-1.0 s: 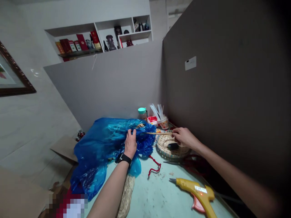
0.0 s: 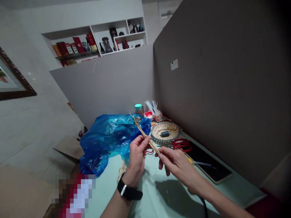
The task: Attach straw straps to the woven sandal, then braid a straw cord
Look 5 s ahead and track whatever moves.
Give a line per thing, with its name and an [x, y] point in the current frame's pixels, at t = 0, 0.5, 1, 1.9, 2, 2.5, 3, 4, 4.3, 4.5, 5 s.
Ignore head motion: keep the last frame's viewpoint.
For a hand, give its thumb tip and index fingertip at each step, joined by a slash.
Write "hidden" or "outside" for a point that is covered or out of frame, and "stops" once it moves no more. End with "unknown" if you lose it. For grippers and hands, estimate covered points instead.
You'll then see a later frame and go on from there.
dried corn husk strip: [145, 136] [142, 140] [141, 140] [152, 146] [153, 148] [153, 165] [156, 169] [154, 164] [151, 158] [151, 160] [149, 158]
left hand: [151, 137]/[152, 140] [153, 144]/[149, 141] [148, 150]/[146, 152] [152, 150]/[150, 151] [154, 152]/[152, 153] [157, 155]/[154, 155] [155, 155]/[152, 159] [149, 152]/[148, 157] [146, 153]/[144, 156] [145, 152]/[143, 155] [142, 152]/[138, 154]
right hand: [157, 153]/[158, 161] [156, 144]/[159, 155] [156, 143]/[156, 145] [153, 147]/[152, 147] [153, 147]/[153, 148] [152, 148]/[153, 150] [150, 151]/[152, 155] [153, 144]/[156, 149] [149, 154]/[151, 154] [149, 154]/[154, 153] [152, 155]/[158, 156]

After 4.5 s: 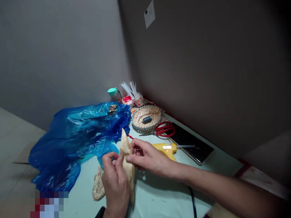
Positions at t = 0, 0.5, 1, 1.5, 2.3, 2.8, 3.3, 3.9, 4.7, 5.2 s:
dried corn husk strip: [129, 165] [126, 162] [125, 163] [121, 164] [124, 162] [124, 162] [126, 163] [139, 157] [131, 182] [134, 183]
left hand: [120, 155]/[118, 158] [117, 155]/[112, 158] [116, 154]/[115, 158] [113, 153]/[109, 158] [119, 152]/[115, 157] [118, 153]/[115, 157] [122, 154]/[118, 156] [132, 171]/[137, 162] [123, 150]/[123, 152] [129, 154]/[133, 161]
right hand: [124, 160]/[132, 155] [128, 160]/[136, 159] [125, 159]/[130, 157] [167, 142]/[167, 143] [193, 180]/[176, 170] [200, 190]/[180, 175] [198, 194]/[179, 179] [165, 177]/[156, 166] [124, 154]/[135, 161] [126, 151]/[133, 154]

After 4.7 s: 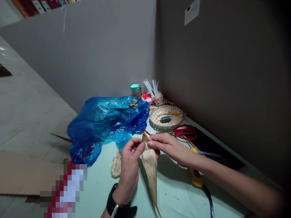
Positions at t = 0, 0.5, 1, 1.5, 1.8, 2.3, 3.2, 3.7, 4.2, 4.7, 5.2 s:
dried corn husk strip: [151, 168] [154, 171] [155, 173] [147, 155] [148, 172] [150, 161] [149, 179] [150, 177] [151, 177] [138, 178] [135, 181]
left hand: [146, 140]/[144, 142] [150, 145]/[153, 152] [155, 149]/[156, 157] [146, 143]/[147, 151] [152, 146]/[149, 152] [148, 143]/[147, 154] [159, 153]/[161, 161] [152, 191]/[153, 217] [132, 188]/[132, 182] [148, 146]/[148, 147] [141, 144]/[143, 146]
right hand: [147, 143]/[156, 152] [150, 141]/[154, 145] [152, 138]/[159, 145] [152, 143]/[150, 137] [151, 147]/[147, 140] [152, 152]/[148, 142] [155, 141]/[158, 146] [155, 138]/[160, 145] [157, 137]/[162, 144] [147, 133]/[147, 136] [149, 144]/[149, 145]

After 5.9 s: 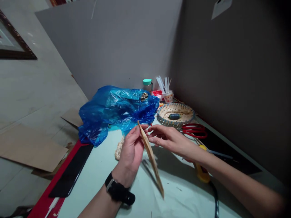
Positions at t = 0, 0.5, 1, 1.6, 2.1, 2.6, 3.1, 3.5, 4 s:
dried corn husk strip: [151, 157] [151, 150] [152, 146] [153, 145] [156, 150] [155, 149] [157, 150] [156, 139] [153, 141]
left hand: [143, 126]/[145, 128] [150, 131]/[149, 133] [153, 135]/[151, 136] [154, 136]/[150, 133] [154, 139]/[152, 133] [153, 139]/[150, 134] [154, 140]/[153, 132] [147, 133]/[148, 132] [150, 133]/[150, 133]
right hand: [150, 140]/[147, 136] [149, 140]/[153, 141] [148, 137]/[154, 137] [147, 141]/[153, 137] [151, 142]/[153, 143] [152, 143]/[152, 143] [153, 140]/[152, 142] [152, 133]/[152, 136] [150, 136]/[156, 146]

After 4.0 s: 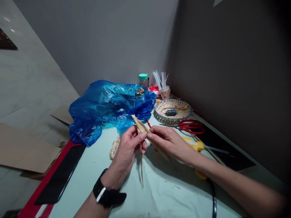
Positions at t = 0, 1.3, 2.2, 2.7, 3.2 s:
dried corn husk strip: [151, 139] [152, 152] [153, 152] [154, 153] [154, 150]
left hand: [148, 131]/[147, 131] [151, 136]/[148, 135] stops
right hand: [148, 134]/[153, 144] [147, 140]/[150, 139] [150, 139]/[149, 141] [151, 141]/[153, 143] [149, 142]/[152, 142]

